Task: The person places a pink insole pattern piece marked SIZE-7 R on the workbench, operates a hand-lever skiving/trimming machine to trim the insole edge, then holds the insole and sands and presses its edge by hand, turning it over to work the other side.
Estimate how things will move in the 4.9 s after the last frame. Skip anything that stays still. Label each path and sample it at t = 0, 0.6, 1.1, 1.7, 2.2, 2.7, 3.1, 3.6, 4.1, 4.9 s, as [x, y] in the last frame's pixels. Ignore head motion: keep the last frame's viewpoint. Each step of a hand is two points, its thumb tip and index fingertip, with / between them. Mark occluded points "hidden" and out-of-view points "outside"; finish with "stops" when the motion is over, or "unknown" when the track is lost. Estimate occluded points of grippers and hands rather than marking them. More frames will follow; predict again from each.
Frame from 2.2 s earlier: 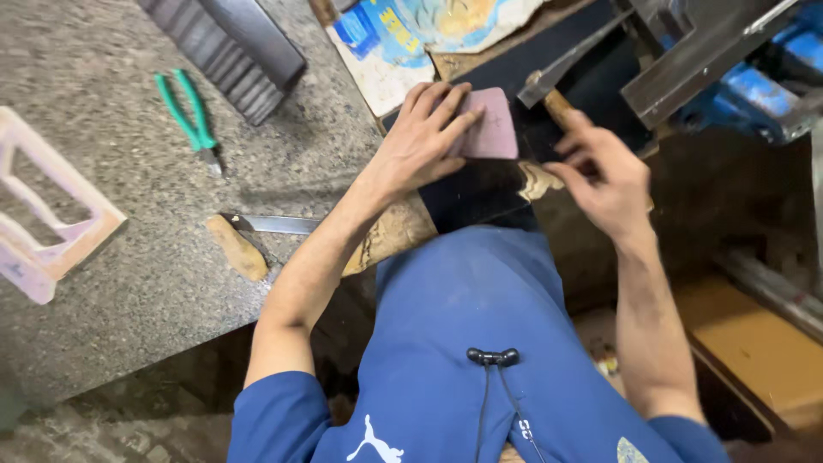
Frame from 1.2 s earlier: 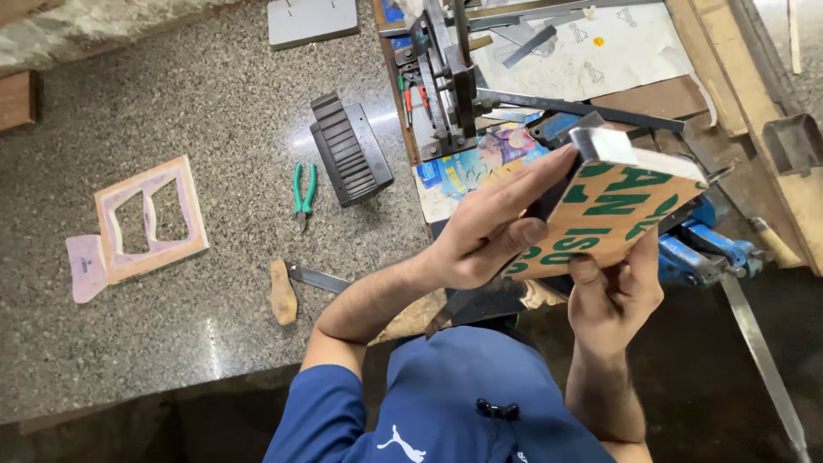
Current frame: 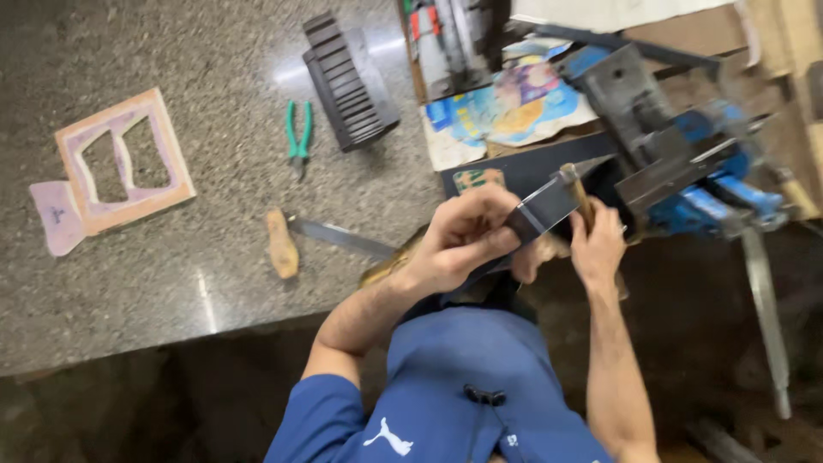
pink SIZE-7 R pattern piece: [478, 183] [478, 183] [478, 183] [478, 183] [478, 183] [478, 183] [478, 183] [474, 201] [610, 176] [717, 177]
bent thin steel strip: [534, 216] [682, 291] [670, 281] [668, 285] [680, 283] [594, 224] [434, 258] [428, 210] [526, 211] [621, 172]
wooden-handled hammer: [585, 212] [717, 375] [700, 356] [740, 336] [752, 325] [683, 309] [571, 248] [590, 250] stops
left hand: [508, 235]/[519, 227] [673, 294]/[681, 291] [659, 271]/[664, 267] [647, 271]/[658, 265] [659, 265]/[678, 256] [588, 252]/[589, 205] [444, 296]/[409, 255] [430, 250]/[406, 201] [535, 163]/[529, 97] [656, 176]/[683, 73]
right hand: [573, 212]/[589, 197] [680, 366]/[689, 364] [660, 357]/[689, 352] [683, 340]/[708, 334] [683, 335]/[716, 322] [618, 327]/[650, 300] [547, 257]/[548, 227] [467, 224]/[497, 176] [604, 193]/[679, 114] [684, 184]/[777, 106]

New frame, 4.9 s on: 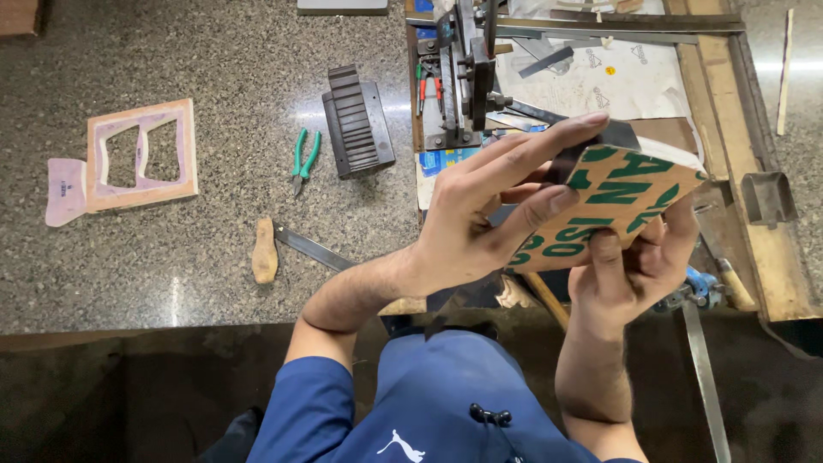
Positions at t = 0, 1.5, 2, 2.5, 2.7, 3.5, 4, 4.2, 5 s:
pink SIZE-7 R pattern piece: [610, 206] [610, 197] [608, 204] [603, 208] [601, 203] [542, 193] [483, 183] [474, 219] [481, 260]
bent thin steel strip: [540, 193] [528, 220] [519, 230] [508, 236] [506, 236] [472, 225] [419, 215] [419, 245] [389, 277]
left hand: [565, 199]/[582, 123] [567, 176]/[588, 119] [561, 186]/[583, 127] [552, 194]/[576, 128] [553, 211]/[567, 112] [483, 207]/[530, 183] [443, 206]/[471, 179] [445, 251]/[463, 212] [454, 297]/[478, 260]
right hand: [607, 229]/[679, 178] [610, 224]/[681, 182] [606, 233]/[681, 190] [602, 236]/[671, 196] [606, 232]/[665, 190] [545, 217]/[593, 182] [504, 228]/[529, 200] [530, 287]/[539, 261] [513, 307]/[520, 260]

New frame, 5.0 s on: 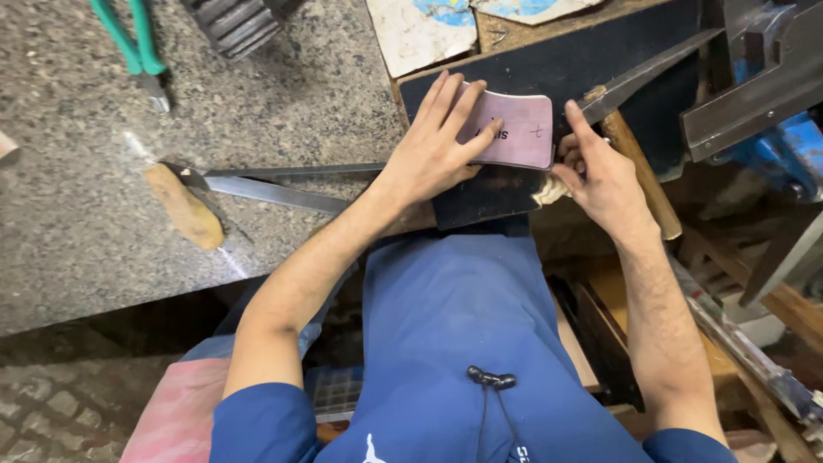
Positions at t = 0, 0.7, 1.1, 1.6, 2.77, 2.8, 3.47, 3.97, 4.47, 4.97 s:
pink SIZE-7 R pattern piece: [504, 129] [485, 124] stops
bent thin steel strip: [373, 171] [390, 176] [611, 306] hidden outside outside outside outside outside [724, 303]
steel hand lever of the blue machine: [784, 255] [784, 255] [784, 255] [697, 209] [692, 262] [692, 262] [681, 252] [682, 247] [688, 238] [784, 252]
left hand: [467, 171]/[498, 122] [487, 191]/[488, 181] [638, 330]/[733, 323] outside outside outside unknown
right hand: [549, 172]/[565, 105] [544, 188]/[560, 154] [748, 331]/[810, 265] [696, 260]/[728, 257] [697, 295]/[708, 297] [698, 295]/[709, 297] [705, 301]/[713, 300] [709, 298]/[723, 293] [695, 284]/[709, 293] outside

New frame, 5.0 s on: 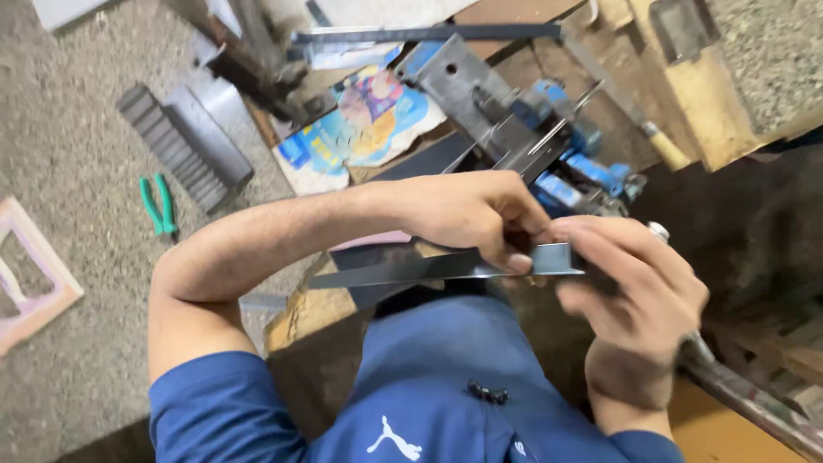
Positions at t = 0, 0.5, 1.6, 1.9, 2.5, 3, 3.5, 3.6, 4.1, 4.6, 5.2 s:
pink SIZE-7 R pattern piece: [373, 240] [373, 240] [368, 216] [370, 216] [386, 224] stops
bent thin steel strip: [444, 268] [398, 263] [299, 251] [299, 251] [315, 274] [317, 274] [348, 266] [350, 266] [343, 271] stops
left hand: [526, 274]/[555, 273] [385, 276]/[396, 256] [354, 251]/[355, 219] [354, 250]/[358, 218] [383, 271]/[375, 237] [382, 267]/[376, 233] [336, 272]/[338, 252] [335, 273]/[341, 256] [337, 278]/[365, 256] stops
right hand: [566, 270]/[609, 225] [439, 245]/[442, 232] [437, 247]/[416, 228] [436, 249]/[416, 228] [453, 257]/[428, 233] [457, 256]/[428, 233] [466, 256]/[436, 234] [467, 257]/[437, 235] [470, 258]/[440, 235] [471, 257]/[440, 234] [457, 257]/[432, 230]

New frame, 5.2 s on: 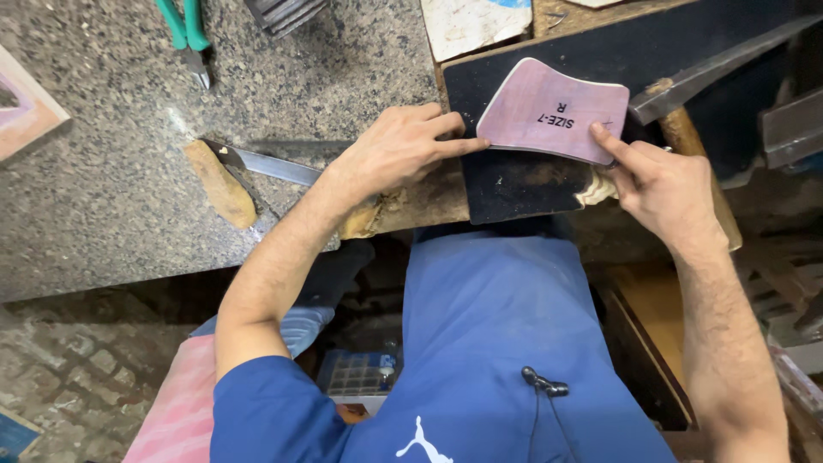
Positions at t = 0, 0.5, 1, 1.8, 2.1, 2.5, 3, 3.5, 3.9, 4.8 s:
bent thin steel strip: [444, 145] [737, 32] outside outside outside [536, 174] [469, 134] [409, 146] [391, 145] [471, 145]
steel hand lever of the blue machine: hidden outside [785, 258] [789, 246] [797, 247] outside stops
left hand: [434, 156]/[487, 138] [624, 84]/[735, 33] outside outside outside [496, 179]/[553, 163] [438, 154]/[479, 121] [476, 155]/[496, 122] [453, 159]/[479, 136] [444, 159]/[485, 143]
right hand: [607, 172]/[594, 128] [762, 269]/outside [771, 294]/[792, 307] [764, 288]/[781, 305] [762, 281]/[781, 297] [753, 258]/[817, 233] [609, 159]/[604, 115] [640, 161]/[606, 131] [643, 164]/[610, 135] [631, 170]/[614, 130]

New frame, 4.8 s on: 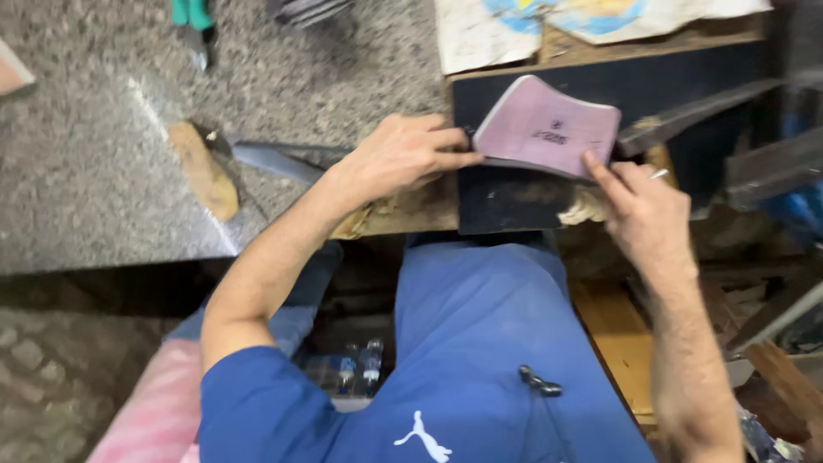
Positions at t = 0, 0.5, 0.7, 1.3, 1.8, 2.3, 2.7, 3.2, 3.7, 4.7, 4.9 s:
bent thin steel strip: [463, 157] [791, 55] outside outside outside outside outside outside outside outside outside
steel hand lever of the blue machine: [775, 313] [749, 274] [732, 280] [718, 281] [715, 274] [718, 280] [704, 269] [702, 272] [699, 274] [712, 270] [709, 267]
left hand: [436, 167]/[478, 156] [676, 88]/[767, 63] [728, 25]/outside [709, 10]/outside [727, 4]/outside outside outside outside outside outside outside
right hand: [607, 195]/[596, 157] [710, 299]/[733, 303] [706, 313]/[718, 322] [706, 319]/[713, 326] [701, 314]/[714, 325] [703, 318]/[707, 319] [702, 314]/[715, 313] [696, 310]/[708, 315] [693, 307]/[710, 313] [703, 315]/[710, 321] [701, 313]/[708, 322]

